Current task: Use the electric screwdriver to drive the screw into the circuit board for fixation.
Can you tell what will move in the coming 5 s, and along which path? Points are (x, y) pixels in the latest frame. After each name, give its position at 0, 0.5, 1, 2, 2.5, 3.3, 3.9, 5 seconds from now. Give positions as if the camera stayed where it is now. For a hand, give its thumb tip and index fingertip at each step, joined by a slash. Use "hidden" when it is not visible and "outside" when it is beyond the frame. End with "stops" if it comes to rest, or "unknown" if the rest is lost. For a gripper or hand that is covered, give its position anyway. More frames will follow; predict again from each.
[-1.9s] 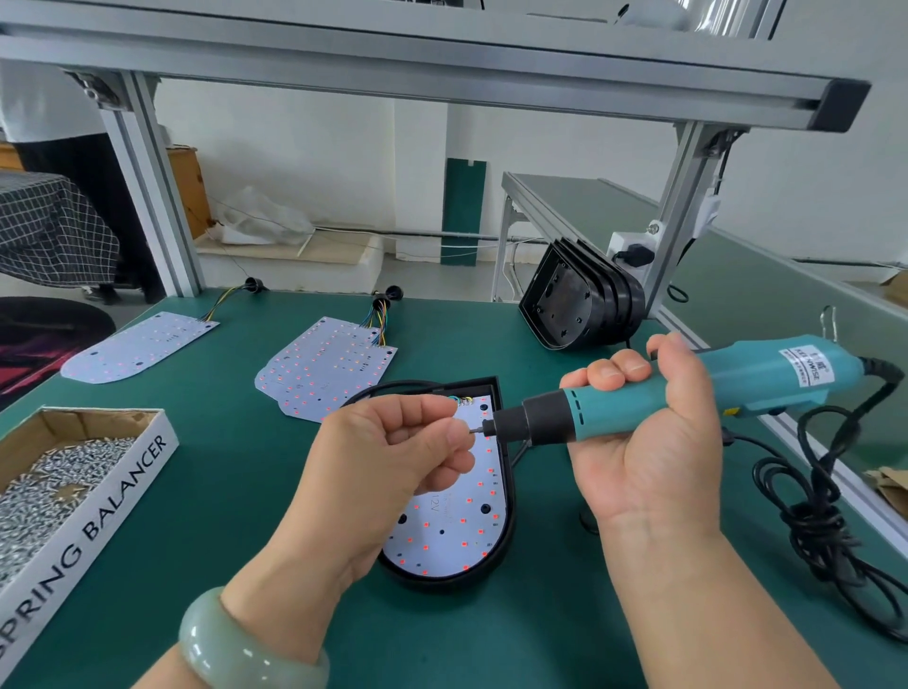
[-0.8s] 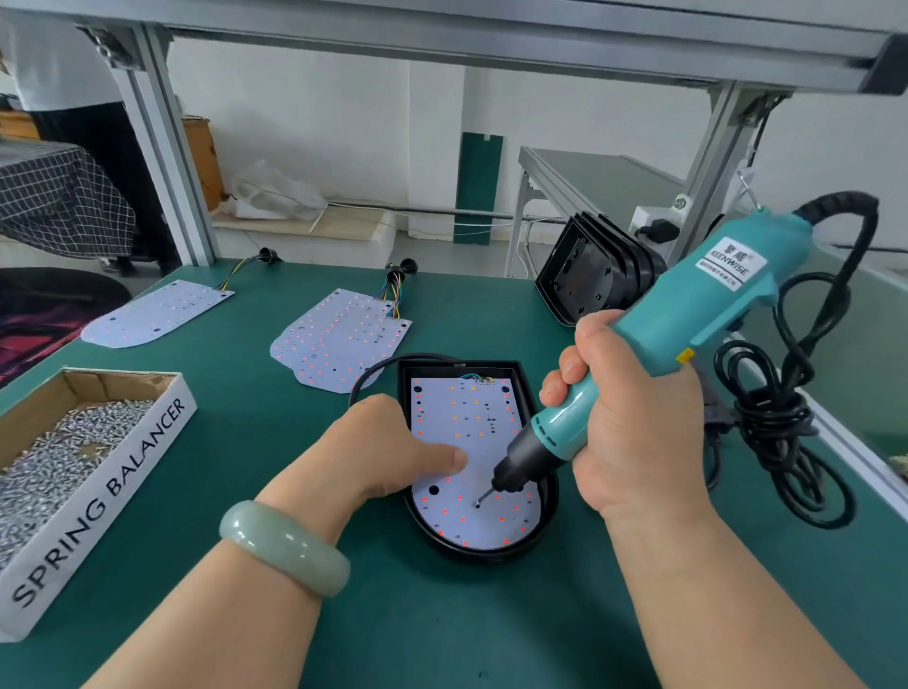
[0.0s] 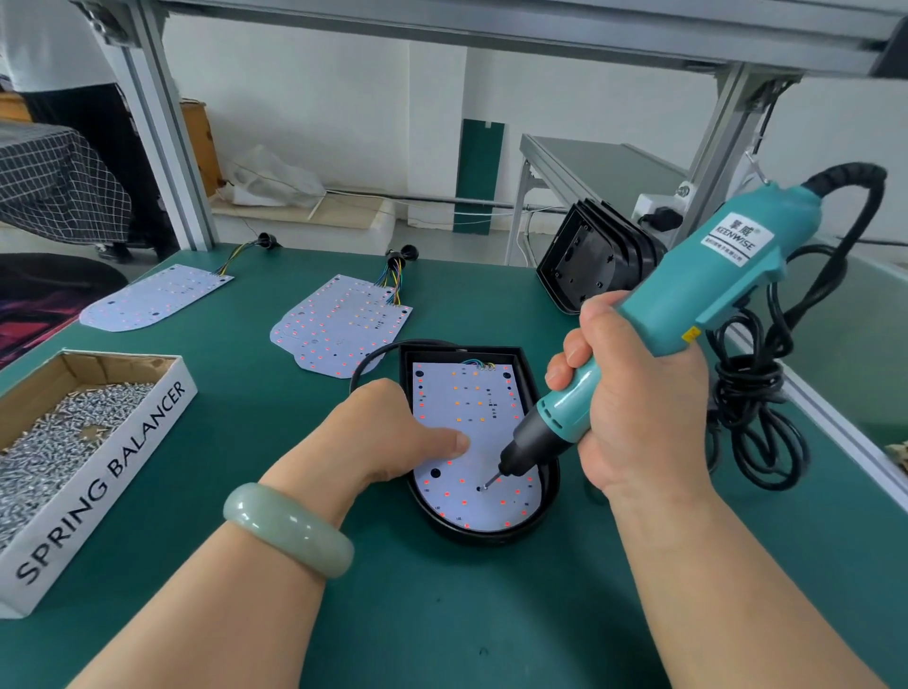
teal electric screwdriver: (661, 313) (642, 292) (632, 297) (641, 324) (669, 334) (707, 347) (725, 355) (750, 360)
small silver screw: hidden hidden hidden hidden hidden (458, 344) (522, 387) (529, 377)
left hand: (471, 443)/(423, 445) (466, 436)/(421, 427) (461, 438)/(417, 424) (377, 342)/(343, 381) unknown
right hand: (576, 305)/(593, 322) (545, 307)/(562, 317) (521, 328)/(549, 342) (592, 284)/(596, 310) unknown

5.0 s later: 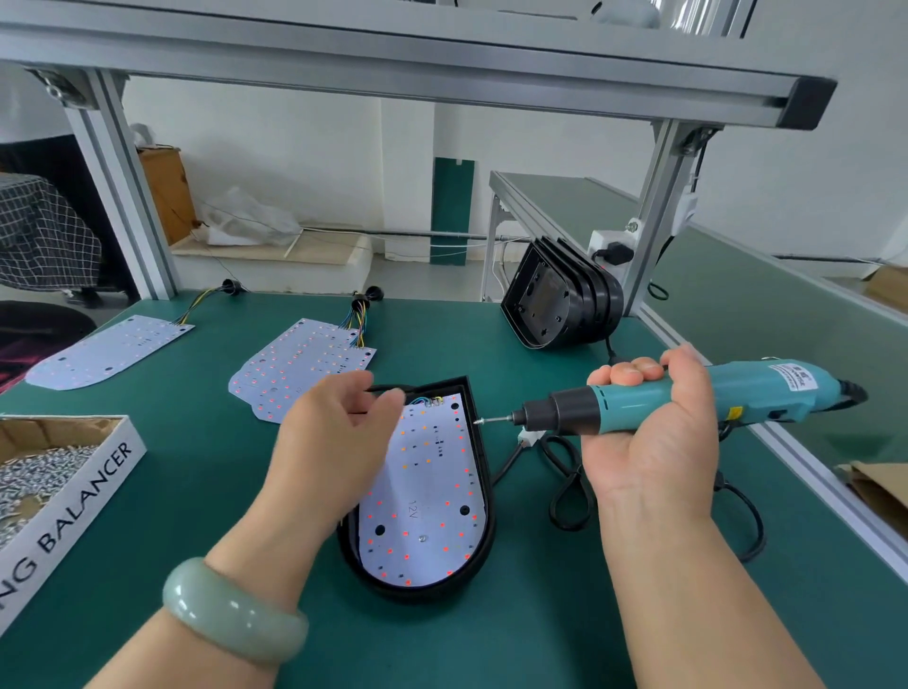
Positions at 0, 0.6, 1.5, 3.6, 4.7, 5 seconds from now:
teal electric screwdriver: (684, 398) (697, 394) (629, 332) (665, 386) (637, 393) (636, 395)
black enclosure with fitted LED board: (418, 489) (436, 494) (435, 498) (412, 502) stops
small silver screw: (480, 422) (493, 432) (486, 450) hidden hidden hidden
left hand: (397, 385)/(378, 370) (445, 450)/(383, 404) (448, 452)/(392, 400) (105, 368)/(124, 358) (442, 420)/(454, 440) (448, 418)/(462, 447)
right hand: (668, 337)/(669, 362) (658, 344)/(660, 366) (566, 318)/(587, 318) (647, 333)/(631, 351) (649, 329)/(618, 348) (649, 333)/(618, 352)

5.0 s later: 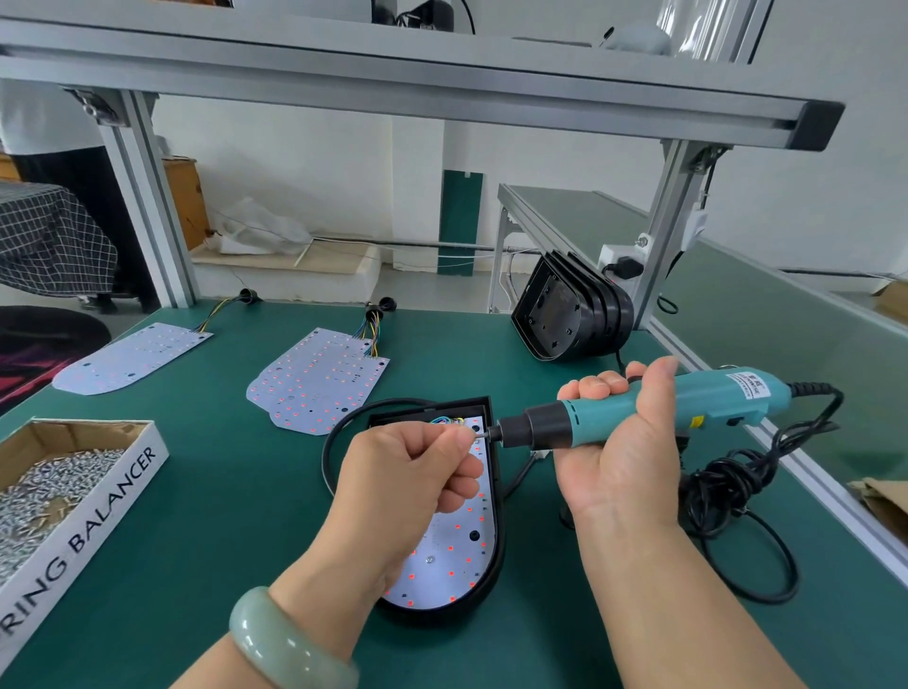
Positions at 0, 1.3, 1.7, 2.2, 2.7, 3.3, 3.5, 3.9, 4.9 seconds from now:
teal electric screwdriver: (650, 408) (650, 412) (600, 350) (553, 324) (521, 314) (479, 287) (499, 296) (563, 280) (724, 477)
black enclosure with fitted LED board: (431, 510) (448, 508) (453, 512) (456, 510) (455, 510) (456, 511) (457, 512) (453, 511) (439, 493)
small silver screw: (477, 435) (469, 434) (424, 426) (410, 430) (403, 442) (402, 443) (403, 444) hidden hidden
left hand: (465, 428)/(479, 456) (437, 479)/(398, 484) (440, 475)/(403, 482) (441, 474)/(402, 476) (441, 475)/(398, 475) (440, 475)/(396, 469) (439, 475)/(398, 469) (439, 476)/(402, 478) (387, 444)/(383, 465)
right hand: (663, 348)/(632, 366) (663, 349)/(635, 370) (576, 300)/(574, 325) (523, 289)/(530, 310) (483, 287)/(495, 307) (423, 292)/(449, 303) (443, 299)/(468, 310) (514, 254)/(529, 278) (510, 446)/(513, 443)

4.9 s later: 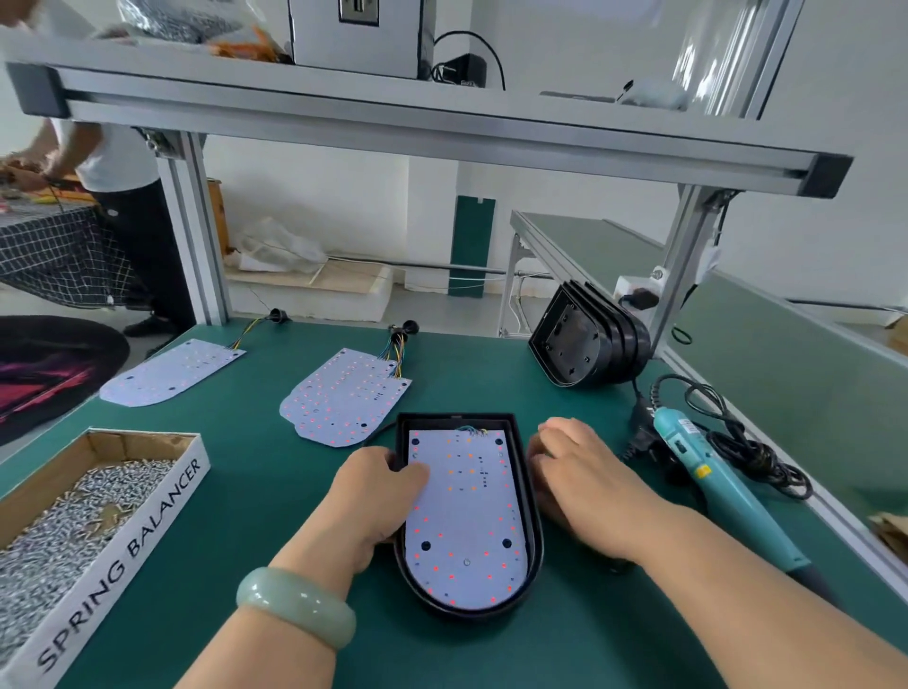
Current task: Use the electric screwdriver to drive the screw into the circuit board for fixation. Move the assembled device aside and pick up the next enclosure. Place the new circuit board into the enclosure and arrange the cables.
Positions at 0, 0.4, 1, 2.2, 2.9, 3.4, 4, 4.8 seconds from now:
black enclosure with fitted LED board: (465, 513) (464, 460) hidden hidden hidden hidden hidden hidden
black plastic enclosure: (572, 338) (572, 338) (572, 338) (572, 338) (560, 332) (540, 343) (502, 441) (492, 440)
white LED circuit board with cable: (349, 398) (349, 398) (349, 398) (349, 398) (349, 398) (349, 398) (348, 379) (514, 455)
small silver screw: (467, 561) (479, 518) hidden hidden hidden hidden hidden hidden
left hand: (417, 464)/(411, 484) (413, 419)/(411, 443) unknown
right hand: (533, 469)/(535, 466) (488, 427)/(489, 445) unknown

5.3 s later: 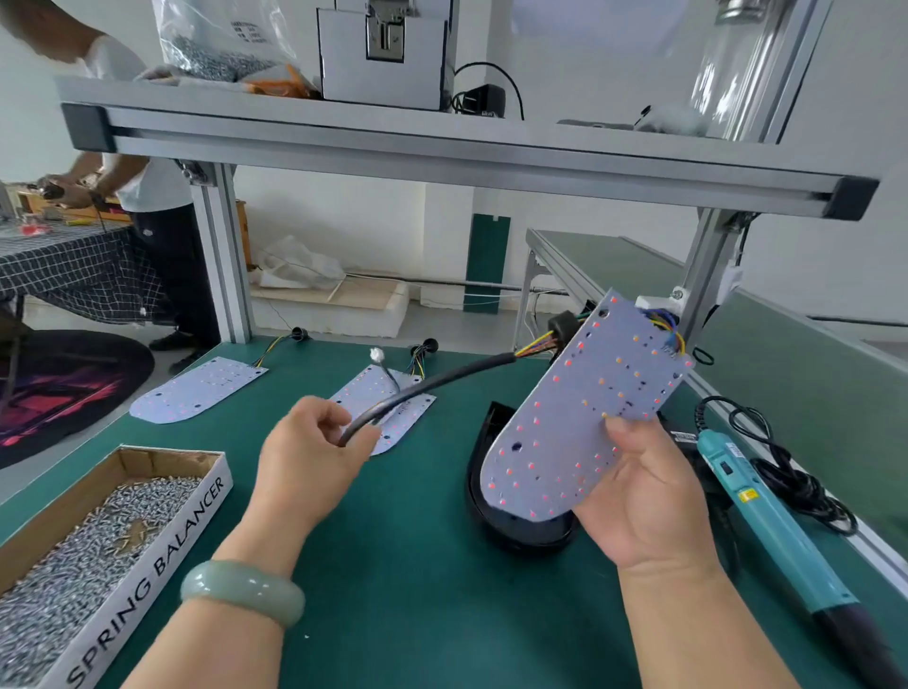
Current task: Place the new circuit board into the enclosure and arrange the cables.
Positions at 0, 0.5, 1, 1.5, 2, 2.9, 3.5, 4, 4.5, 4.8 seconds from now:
black plastic enclosure: (518, 479) (518, 479) (518, 479) (518, 479) (537, 482) (572, 423) (507, 453) (505, 448) (515, 476) (519, 489)
white LED circuit board with cable: (582, 409) (528, 434) (488, 471) (431, 477) (416, 425) (407, 455) (447, 472) (448, 484) (469, 498) (467, 512)
left hand: (368, 419)/(348, 427) (352, 413)/(326, 467) (315, 395)/(291, 417) (400, 439)/(426, 454) (365, 402)/(403, 389) (372, 407)/(401, 426) (419, 422)/(427, 423) (418, 427)/(421, 456) (437, 440)/(463, 462) (442, 450)/(458, 476)
right hand: (600, 420)/(596, 373) (545, 432)/(521, 399) (498, 458)/(479, 437) (481, 439)/(462, 444) (583, 482)/(603, 446) (582, 429)/(600, 381) (520, 445)/(534, 405) (521, 447)/(531, 419) (494, 473)/(483, 442) (542, 479)/(531, 488)

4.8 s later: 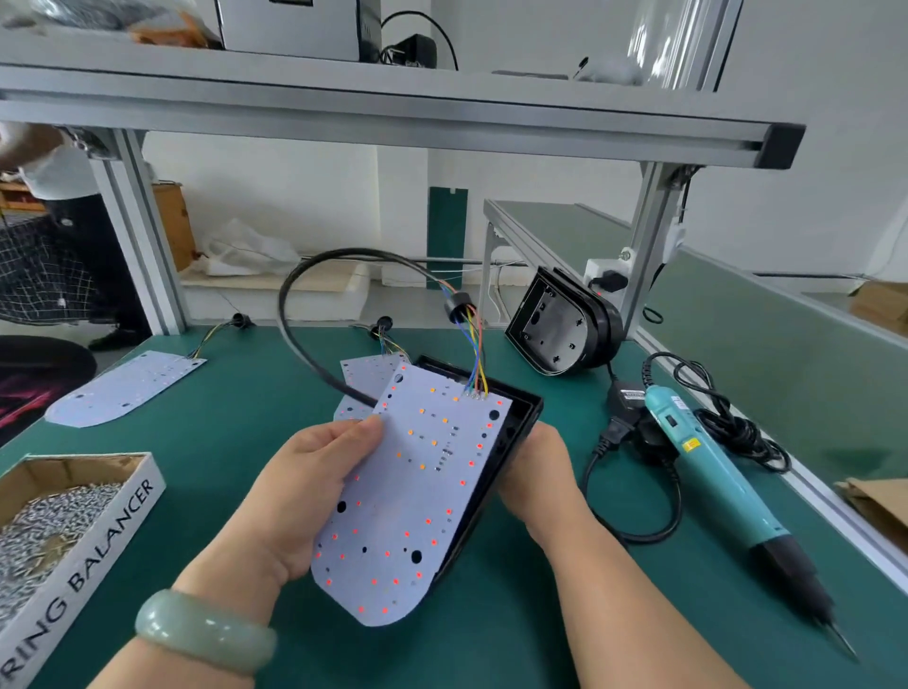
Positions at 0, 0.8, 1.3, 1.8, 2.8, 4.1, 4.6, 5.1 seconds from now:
black plastic enclosure: (454, 462) (435, 467) (386, 435) (429, 455) (443, 478) (450, 430) (443, 427) (456, 428)
white LED circuit board with cable: (409, 490) (384, 488) (321, 458) (390, 490) (383, 496) (423, 514) (413, 507) (423, 509)
left hand: (381, 429)/(404, 454) (366, 424)/(403, 438) (303, 391)/(338, 413) (360, 423)/(379, 456) (359, 413)/(399, 455) (418, 438)/(358, 491) (402, 439)/(346, 488) (416, 443)/(355, 487)
right hand: (496, 448)/(484, 458) (454, 437)/(426, 406) (535, 401)/(549, 425) (450, 446)/(422, 416) (504, 436)/(500, 435) (461, 426)/(476, 439) (464, 415)/(462, 424) (465, 426)/(457, 417)

